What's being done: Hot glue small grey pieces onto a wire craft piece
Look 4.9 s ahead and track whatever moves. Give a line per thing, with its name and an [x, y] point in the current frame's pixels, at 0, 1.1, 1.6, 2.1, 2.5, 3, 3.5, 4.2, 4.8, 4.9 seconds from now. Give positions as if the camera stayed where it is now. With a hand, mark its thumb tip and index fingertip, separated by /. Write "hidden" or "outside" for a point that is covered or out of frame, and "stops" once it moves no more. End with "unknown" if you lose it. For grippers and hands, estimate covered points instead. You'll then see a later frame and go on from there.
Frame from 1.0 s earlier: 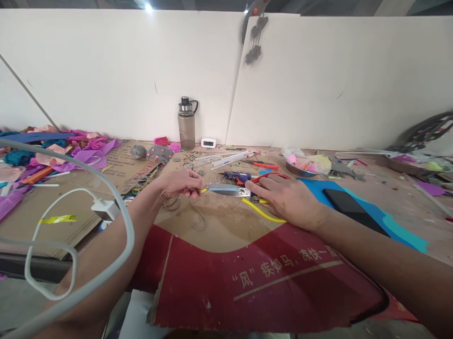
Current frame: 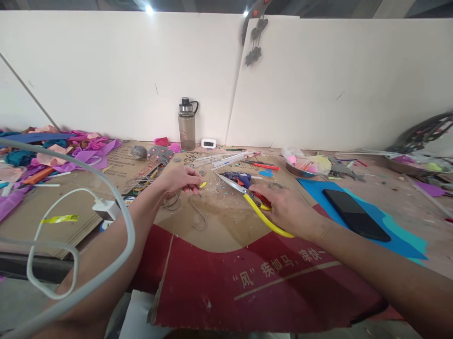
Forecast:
scissors with yellow and red handles: [249, 195] [242, 196] [241, 196] [246, 194] [236, 216] [234, 219] stops
small yellow craft piece with grey cord: [202, 186] [204, 186] [205, 187] [205, 187] [203, 172] [216, 167] [217, 169] [222, 177] [205, 166] [192, 159]
left hand: [205, 183]/[202, 185] [208, 183]/[204, 185] [208, 185]/[205, 185] [208, 185]/[204, 185] [202, 170]/[199, 173] [215, 166]/[213, 168] [217, 168]/[214, 172] [225, 175]/[219, 178] [203, 169]/[201, 170] [193, 161]/[191, 163]
right hand: [257, 201]/[248, 191] [253, 202]/[245, 188] [256, 203]/[245, 190] [254, 202]/[246, 188] [247, 224]/[240, 214] [211, 171]/[216, 165] [218, 175]/[222, 171] [228, 170]/[227, 173] [224, 174]/[224, 182] [225, 176]/[223, 184]

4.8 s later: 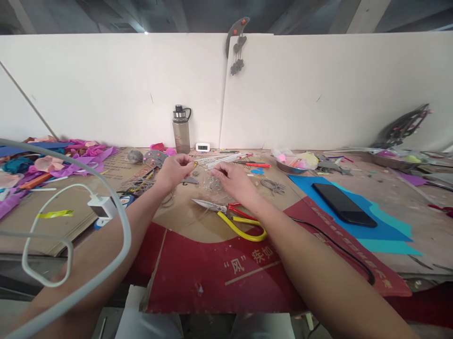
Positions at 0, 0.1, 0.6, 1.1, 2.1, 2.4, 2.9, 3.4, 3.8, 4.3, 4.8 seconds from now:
blue hot glue gun: [230, 173] [230, 173] [230, 173] [233, 156] [217, 155] [216, 155] [216, 155] [215, 156] [216, 155] [216, 156] hidden
small yellow craft piece with grey cord: [196, 163] [184, 158] [185, 154] [191, 158] [191, 156] stops
left hand: [194, 166]/[193, 167] [185, 160]/[183, 161] [187, 152]/[184, 157] [194, 154]/[191, 160] [191, 153]/[190, 158] stops
right hand: [213, 169]/[214, 177] [214, 170]/[213, 178] [236, 174]/[242, 181] [233, 170]/[230, 166] [219, 168]/[217, 156] [220, 168]/[218, 159] stops

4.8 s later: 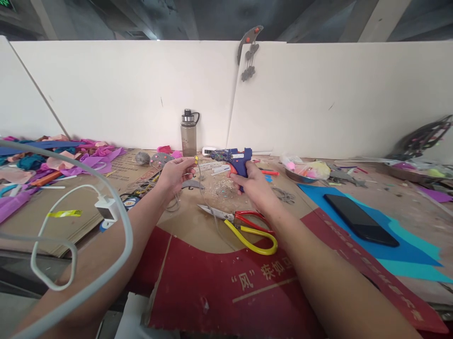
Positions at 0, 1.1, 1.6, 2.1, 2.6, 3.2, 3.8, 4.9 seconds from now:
blue hot glue gun: hidden [220, 168] [239, 184] hidden hidden hidden hidden hidden
small yellow craft piece with grey cord: [196, 160] [200, 164] [206, 165] [213, 171] [217, 175] [217, 178] [217, 183] [219, 183]
left hand: [198, 159]/[195, 162] [202, 161]/[198, 166] [207, 163]/[204, 169] [215, 169]/[211, 174] [218, 172]/[215, 178] [218, 176]/[216, 180] [217, 182]/[220, 184] [219, 181]/[220, 183]

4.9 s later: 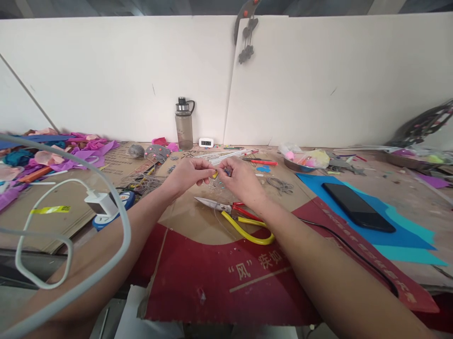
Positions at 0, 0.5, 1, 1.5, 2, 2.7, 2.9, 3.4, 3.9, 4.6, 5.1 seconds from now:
blue hot glue gun: hidden hidden hidden [232, 174] [237, 174] [224, 149] [221, 151] [219, 153] stops
small yellow craft piece with grey cord: [214, 174] [212, 171] [183, 149] [180, 145] [195, 152] [191, 149] [192, 150] stops
left hand: [215, 172]/[216, 174] [210, 172]/[210, 174] [182, 147]/[182, 150] [179, 142]/[177, 144] [195, 148]/[194, 151] [191, 147]/[188, 151] [193, 147]/[188, 153] stops
right hand: [220, 169]/[219, 172] [217, 172]/[216, 172] [214, 175]/[212, 181] [228, 191]/[236, 203] [240, 179]/[243, 181] [221, 166]/[220, 157] [220, 168]/[219, 160] [220, 169]/[221, 165] stops

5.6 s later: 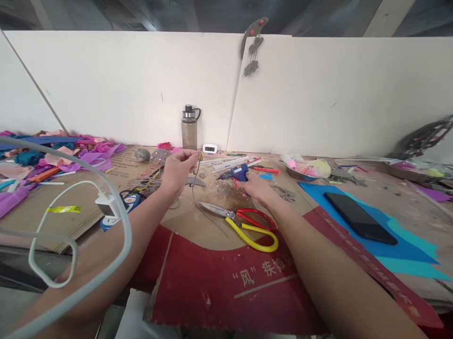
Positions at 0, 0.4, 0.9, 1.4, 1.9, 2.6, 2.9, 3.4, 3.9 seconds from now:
small yellow craft piece with grey cord: [200, 156] [214, 168] [217, 166] [219, 170] stops
left hand: [200, 154]/[199, 157] [210, 167]/[215, 165] [215, 165]/[215, 166] [221, 167]/[217, 165] [223, 168]/[219, 168] stops
right hand: [235, 182]/[242, 183] [220, 170]/[226, 166] [219, 168]/[223, 166] [223, 165]/[221, 169] [224, 166]/[222, 171] [225, 168]/[224, 172] [224, 169]/[223, 173] [224, 170]/[225, 173] [225, 169]/[223, 169]

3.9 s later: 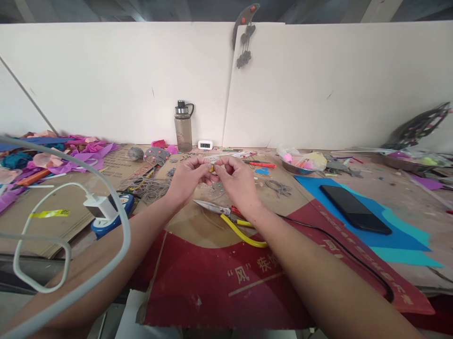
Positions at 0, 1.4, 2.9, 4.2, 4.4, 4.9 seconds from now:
blue hot glue gun: hidden hidden hidden [232, 179] [233, 175] [229, 151]
small yellow craft piece with grey cord: [212, 169] [214, 171] [198, 161] [194, 152] stops
left hand: [215, 165]/[211, 167] [215, 169]/[214, 172] [197, 158]/[196, 162] [191, 152]/[190, 156] stops
right hand: [217, 166]/[216, 167] [222, 168]/[220, 173] [216, 173]/[212, 177] [234, 185]/[241, 187] [237, 183]/[240, 185] [224, 169]/[222, 162]

